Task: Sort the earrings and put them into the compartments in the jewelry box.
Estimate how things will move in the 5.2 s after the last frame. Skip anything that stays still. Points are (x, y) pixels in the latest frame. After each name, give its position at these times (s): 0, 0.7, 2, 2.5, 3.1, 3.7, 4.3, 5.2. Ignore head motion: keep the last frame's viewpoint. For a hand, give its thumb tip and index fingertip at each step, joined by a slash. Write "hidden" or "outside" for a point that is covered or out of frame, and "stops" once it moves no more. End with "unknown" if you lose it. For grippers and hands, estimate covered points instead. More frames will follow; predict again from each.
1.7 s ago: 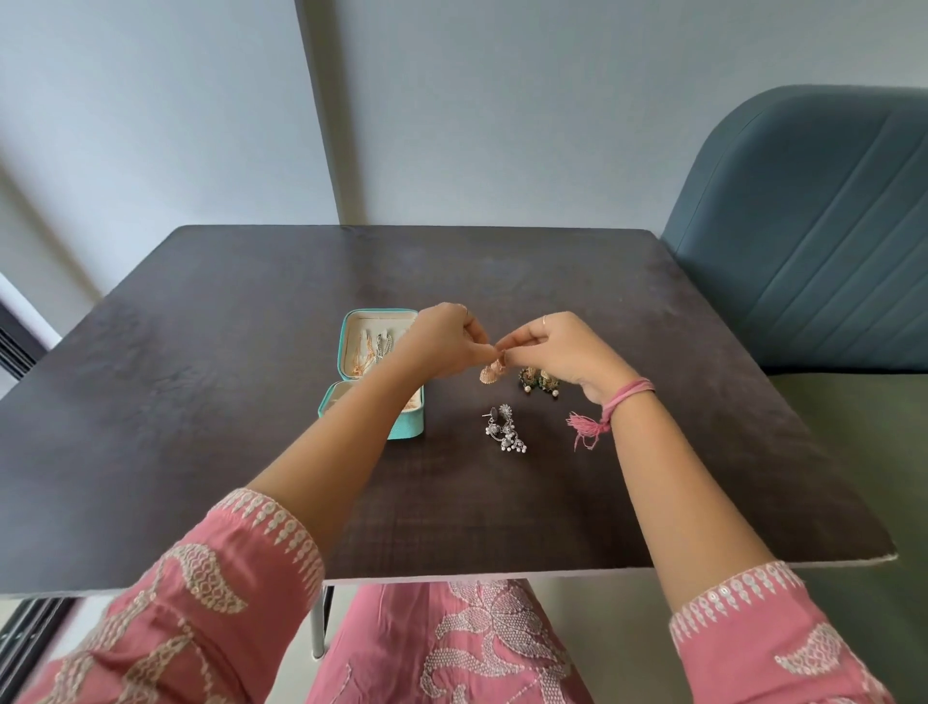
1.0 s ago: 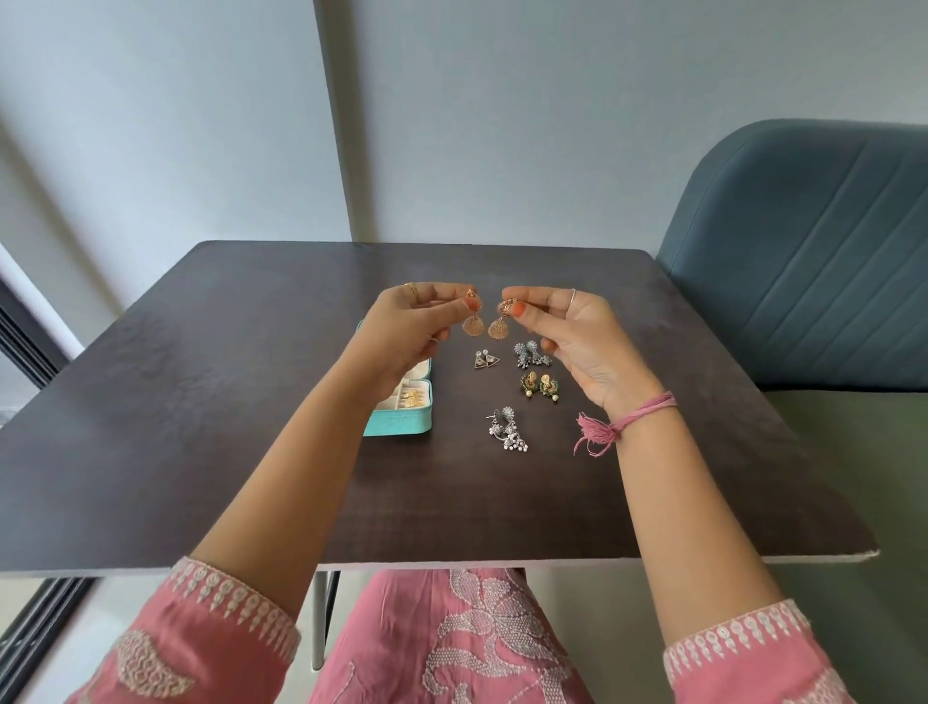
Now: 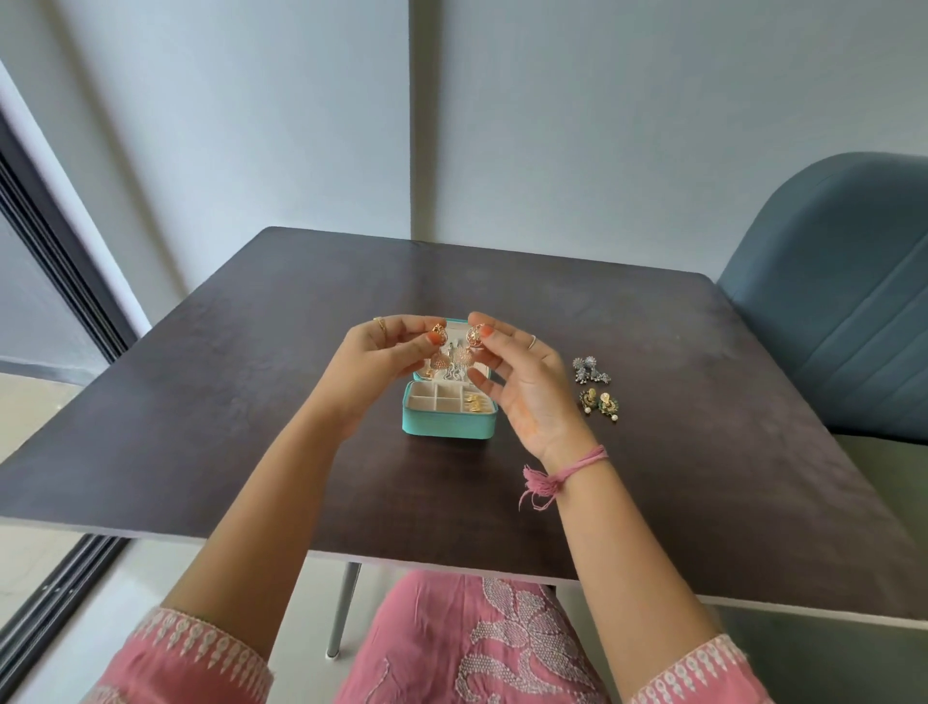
rose-gold round drop earring: (438, 353) (417, 434) (413, 441) stops
rose-gold round drop earring: (465, 351) (447, 416) (445, 415) (444, 413) (430, 413) (421, 428) (415, 437) (417, 436)
left hand: (439, 340)/(449, 331) (421, 420)/(421, 405) (407, 421)/(413, 420) (409, 421)/(406, 428) (402, 405)/(405, 408) (398, 409)/(402, 409) (396, 410)/(403, 408) (400, 420)/(404, 411)
right hand: (478, 334)/(468, 321) (457, 401)/(452, 386) (453, 399)/(448, 382) (454, 399)/(449, 382) (444, 402)/(437, 387) (427, 412)/(418, 399) (421, 419)/(424, 413) (442, 410)/(435, 399)

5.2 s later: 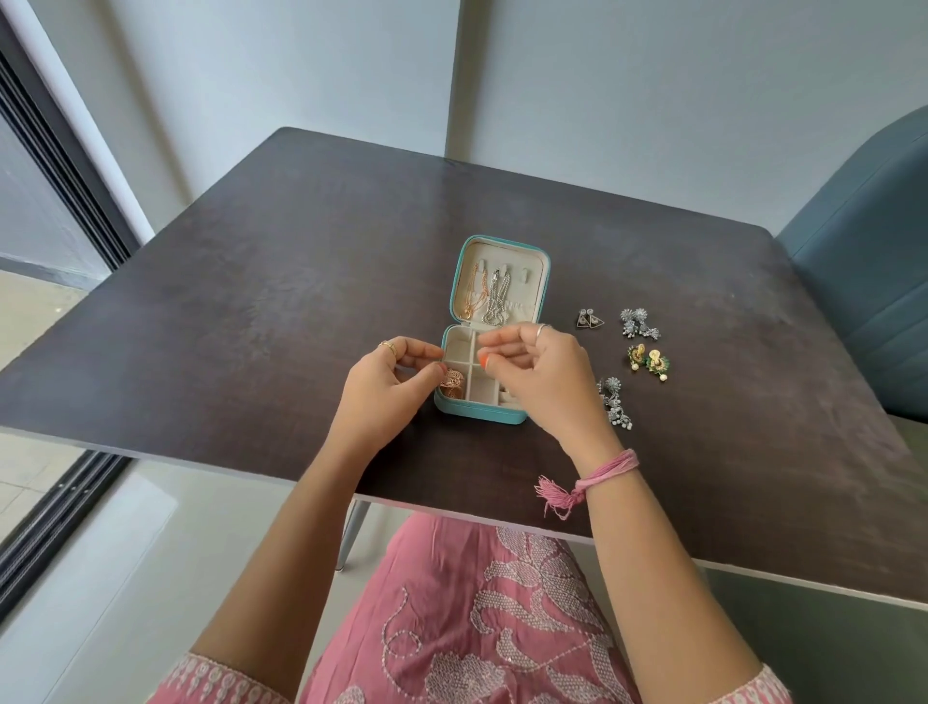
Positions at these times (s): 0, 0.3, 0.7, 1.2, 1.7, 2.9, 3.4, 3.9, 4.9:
silver beaded dangle earring: (605, 396) (605, 396) (605, 396) (606, 402) (606, 406) (566, 318) (509, 317) (487, 348) (484, 354)
silver beaded dangle earring: (616, 405) (616, 405) (616, 405) (616, 405) (621, 412) (632, 322) (561, 320) (536, 317) (495, 345)
left hand: (437, 361)/(441, 352) (435, 354)/(440, 349) (468, 316)/(475, 314) (600, 365)/(592, 364) (596, 375)/(597, 382) (582, 285)/(591, 277) (513, 292)/(519, 282) (494, 318)/(500, 312) (446, 310)/(455, 307)
right hand: (485, 354)/(479, 342) (545, 342)/(543, 329) (622, 348)/(625, 337) (621, 379)/(622, 371) (617, 381)/(609, 373) (649, 292)/(645, 276) (576, 287)/(569, 276) (548, 295)/(540, 281) (501, 322)/(493, 309)

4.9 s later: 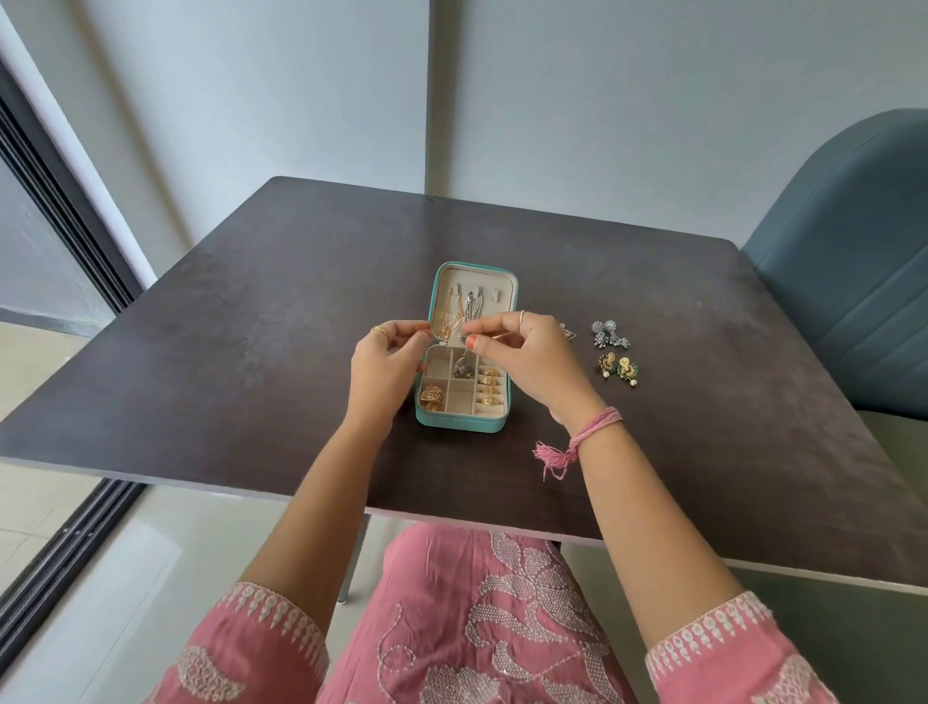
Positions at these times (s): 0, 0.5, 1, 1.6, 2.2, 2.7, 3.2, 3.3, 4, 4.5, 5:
small triangular stone earring: (564, 331) (564, 331) (564, 331) (564, 331) hidden hidden (570, 315) (563, 322) (529, 331) (466, 370) (458, 401)
small triangular stone earring: (571, 335) (571, 335) (571, 335) (571, 335) (578, 322) (583, 311) (577, 315) (572, 323) (546, 324) (516, 354) (486, 366)
left hand: (423, 330)/(432, 327) (420, 336)/(424, 331) (434, 326)/(442, 322) (539, 317)/(547, 314) (547, 328)/(549, 323) (573, 293)/(574, 299) (575, 296)/(567, 294) (567, 305)/(562, 303) (521, 305)/(527, 320) (467, 357)/(471, 354) (458, 388)/(468, 384)
right hand: (472, 338)/(465, 326) (469, 348)/(464, 340) (537, 326)/(529, 318) (593, 321)/(584, 314) (573, 321)/(559, 324) (591, 294)/(567, 299) (580, 302)/(566, 288) (573, 308)/(561, 296) (561, 309)/(547, 299) (519, 342)/(511, 329) (493, 357)/(486, 342)

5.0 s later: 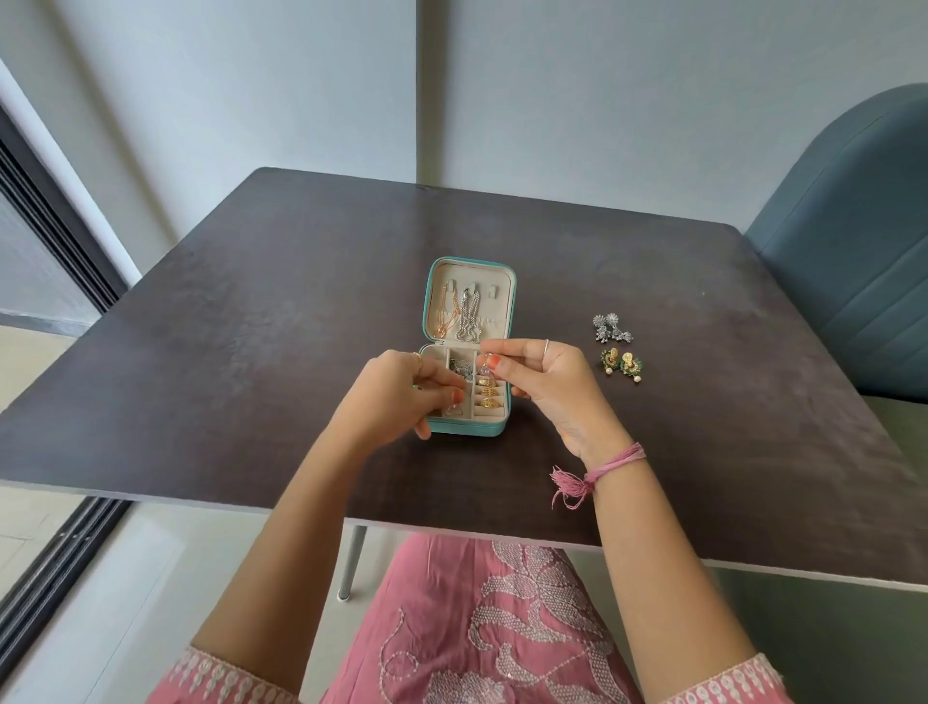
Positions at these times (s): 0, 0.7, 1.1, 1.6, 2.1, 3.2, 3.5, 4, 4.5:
small triangular stone earring: (484, 367) (480, 371) (472, 378) (458, 405) stops
gold and green pearl earring: (610, 360) (610, 360) (610, 360) (610, 360) (610, 360) hidden hidden (618, 330) (582, 312)
gold and green pearl earring: (631, 366) (631, 366) (631, 366) (631, 366) (631, 366) (632, 367) (633, 372) (638, 342) (623, 321)
left hand: (455, 391)/(465, 386) (455, 385)/(466, 378) (435, 357)/(445, 358) (398, 341)/(407, 338) (400, 335)/(410, 330) (614, 346)/(601, 358) (608, 355)/(607, 354) (617, 326)/(615, 319) (584, 294)/(586, 288)
right hand: (491, 358)/(483, 342) (486, 360)/(478, 346) (479, 371)/(469, 356) (459, 393)/(443, 387) (503, 349)/(493, 342) (626, 357)/(628, 348) (628, 363)/(623, 358) (643, 334)/(636, 322) (625, 308)/(624, 297)

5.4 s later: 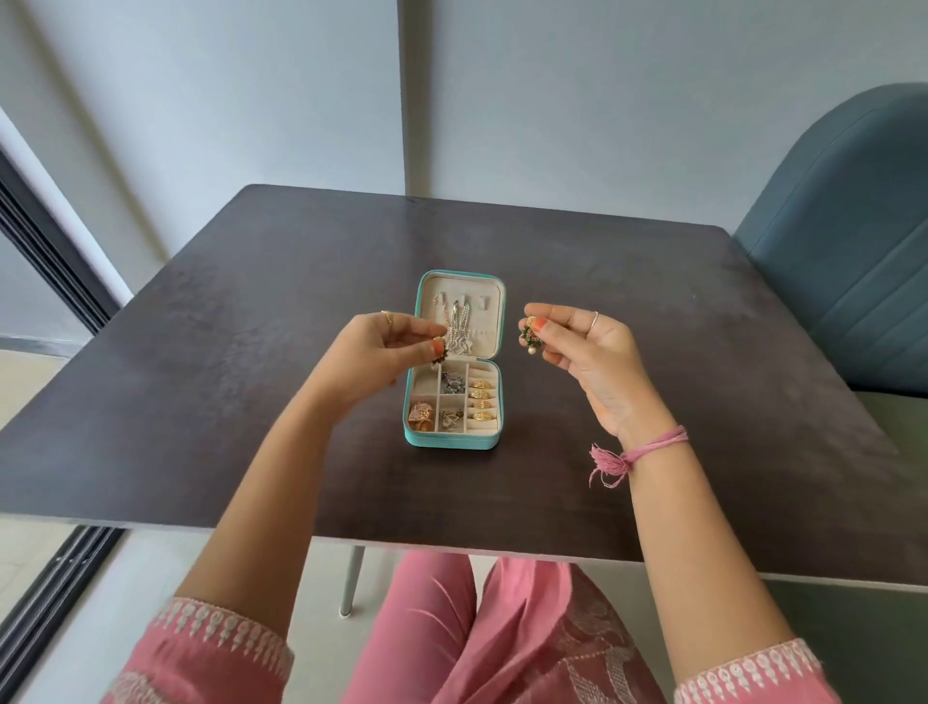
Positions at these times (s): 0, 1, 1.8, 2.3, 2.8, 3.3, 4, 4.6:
gold and green pearl earring: (439, 353) (433, 386) (427, 382) stops
gold and green pearl earring: (531, 335) (517, 349) (513, 352) (461, 361) (427, 374) stops
left hand: (439, 343)/(444, 330) (421, 364)/(432, 373) (433, 368)/(430, 365) (400, 325)/(401, 329) (386, 321)/(390, 324) (387, 321)/(391, 325) (386, 324)/(391, 326) (392, 312)/(398, 312)
right hand: (537, 324)/(527, 309) (521, 337)/(512, 325) (518, 342)/(509, 328) (467, 355)/(457, 339) (433, 369)/(424, 351) (430, 371)/(420, 353) (430, 367)/(424, 356) (561, 316)/(559, 307)

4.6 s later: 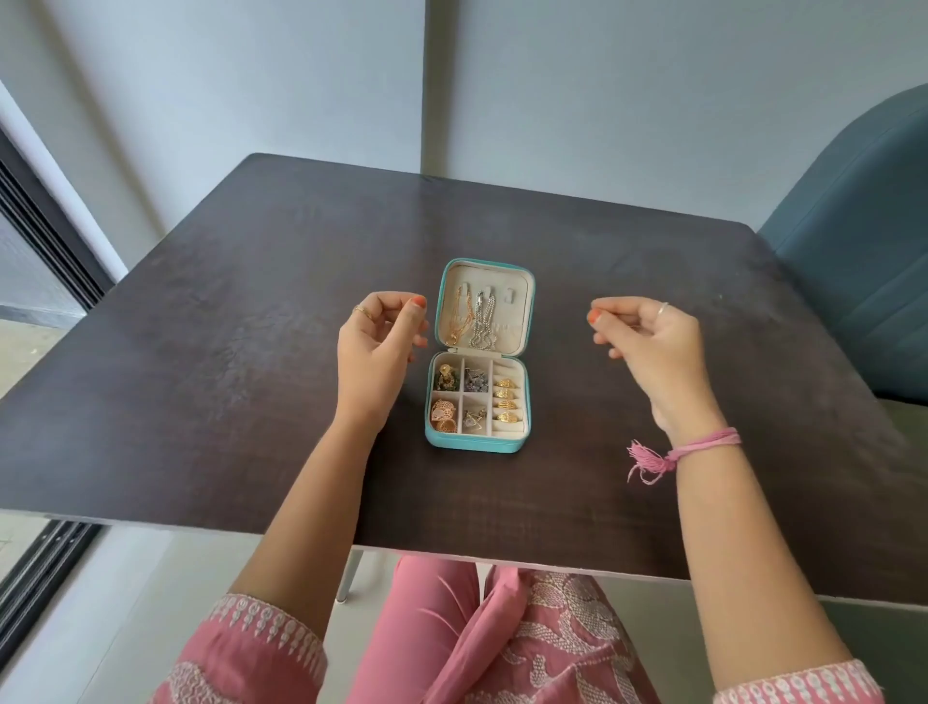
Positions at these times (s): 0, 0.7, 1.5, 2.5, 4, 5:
oxidized silver jhumka earring: (619, 331) (619, 331) (629, 335) (574, 319) (482, 379) (475, 379)
oxidized silver jhumka earring: (636, 334) (636, 334) (640, 334) (643, 318) (557, 337) (481, 369)
left hand: (416, 303)/(422, 304) (610, 312)/(610, 309) (625, 312)/(625, 315) (573, 268)/(584, 267) (484, 352)/(483, 346) (377, 311)/(386, 314)
right hand: (594, 315)/(593, 305) (652, 314)/(646, 307) (641, 320)/(634, 314) (651, 272)/(645, 261) (567, 306)/(557, 289) (490, 349)/(481, 328)

